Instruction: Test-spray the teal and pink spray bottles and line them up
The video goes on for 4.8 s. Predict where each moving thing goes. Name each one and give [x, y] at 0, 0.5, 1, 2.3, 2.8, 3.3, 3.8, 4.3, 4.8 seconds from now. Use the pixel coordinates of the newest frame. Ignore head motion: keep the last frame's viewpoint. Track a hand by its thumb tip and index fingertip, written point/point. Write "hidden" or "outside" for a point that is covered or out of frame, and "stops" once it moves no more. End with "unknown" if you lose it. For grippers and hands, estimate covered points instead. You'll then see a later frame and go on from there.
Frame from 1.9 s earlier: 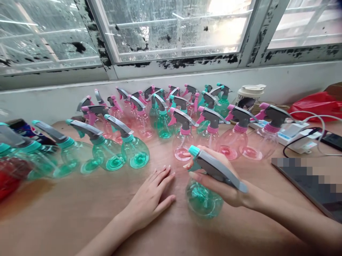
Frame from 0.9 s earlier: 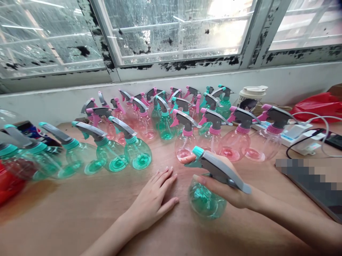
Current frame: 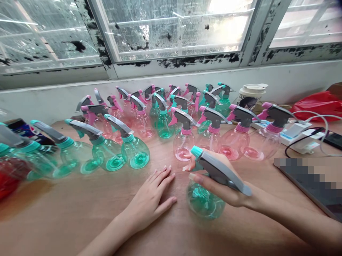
right hand: [191, 176]/[195, 176] [192, 176]/[194, 174] [194, 180]/[186, 156] [192, 177]/[191, 170] [193, 174]/[194, 172] [195, 177]/[185, 159] [196, 171]/[187, 158] [193, 171]/[198, 178] [193, 173]/[194, 171]

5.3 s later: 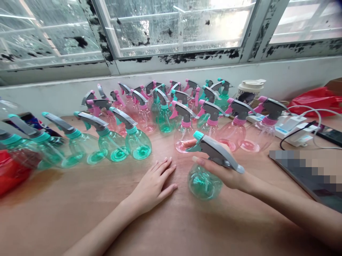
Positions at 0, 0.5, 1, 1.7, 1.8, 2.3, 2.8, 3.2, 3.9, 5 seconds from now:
teal spray bottle: [206, 171] [207, 171] [208, 171] [207, 175] [207, 176] [201, 179] [183, 163] [164, 143] [159, 136] [161, 135]
right hand: [194, 160]/[186, 147] [194, 159]/[189, 150] [193, 157]/[201, 161] [192, 171]/[185, 153] [193, 174]/[185, 151] [190, 182]/[188, 148] [184, 174]/[192, 158] [161, 151]/[170, 132] [158, 144]/[166, 124] [186, 119]/[194, 124]

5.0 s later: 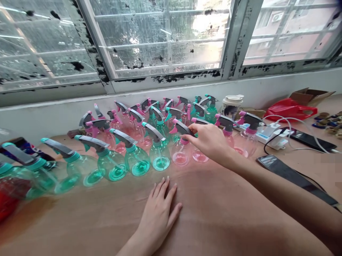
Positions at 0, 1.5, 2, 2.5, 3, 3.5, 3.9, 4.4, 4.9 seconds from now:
pink spray bottle: [182, 146] [210, 188] [202, 180] [201, 181] [203, 181] stops
left hand: [179, 203]/[177, 187] [205, 216]/[198, 180] [188, 208]/[186, 181] stops
right hand: [183, 135]/[190, 139] [203, 177]/[188, 163] [193, 176]/[179, 152] [198, 174]/[180, 155] [192, 169]/[187, 162] [195, 168]/[193, 169] [195, 169]/[183, 158] [194, 169]/[184, 156] [193, 168]/[195, 169]

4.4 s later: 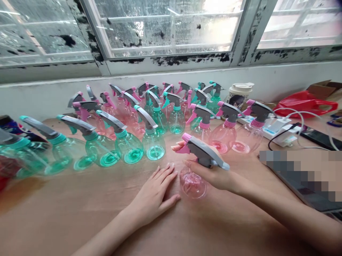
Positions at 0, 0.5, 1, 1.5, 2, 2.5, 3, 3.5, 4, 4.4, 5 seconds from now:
right hand: [186, 160]/[175, 146] [184, 159]/[186, 160] [186, 160]/[182, 160] [185, 163]/[176, 147] [185, 162]/[176, 146] [185, 163]/[188, 162] [186, 165]/[176, 147] [187, 163]/[175, 145] [188, 163]/[185, 161] [186, 163]/[187, 161] [187, 164]/[177, 146]

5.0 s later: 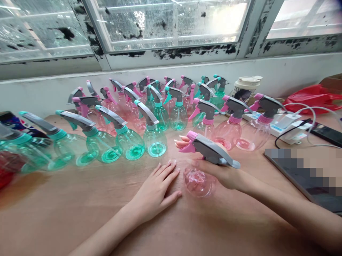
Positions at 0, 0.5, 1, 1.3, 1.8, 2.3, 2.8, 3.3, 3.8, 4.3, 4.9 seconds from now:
pink spray bottle: [201, 171] [201, 171] [201, 170] [201, 171] [201, 171] [198, 174] [196, 164] [177, 138] [178, 134] stops
right hand: [189, 162]/[178, 143] [189, 161]/[181, 154] [190, 161]/[186, 154] [188, 160]/[189, 160] [185, 163]/[181, 146] [190, 161]/[189, 140] [194, 167]/[201, 151] [173, 137]/[183, 126] [173, 133]/[182, 123] [213, 128]/[215, 126] [197, 128]/[205, 113]

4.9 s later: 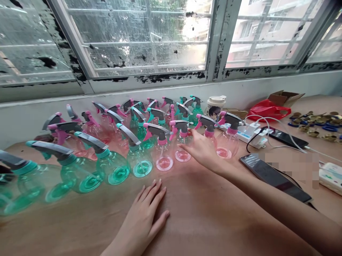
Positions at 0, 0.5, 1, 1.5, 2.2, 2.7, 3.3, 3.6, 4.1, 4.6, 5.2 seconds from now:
pink spray bottle: [183, 144] [188, 151] [203, 182] [201, 186] [178, 189] [176, 189] [177, 188] [178, 187] stops
right hand: [180, 145]/[187, 130] [182, 150]/[192, 140] [198, 182]/[200, 155] [190, 166]/[178, 153] [172, 174]/[176, 174] [173, 178]/[169, 168] [173, 176]/[174, 175] [172, 177]/[176, 174] [173, 172]/[172, 170] [174, 174]/[168, 166] [172, 174]/[177, 174]

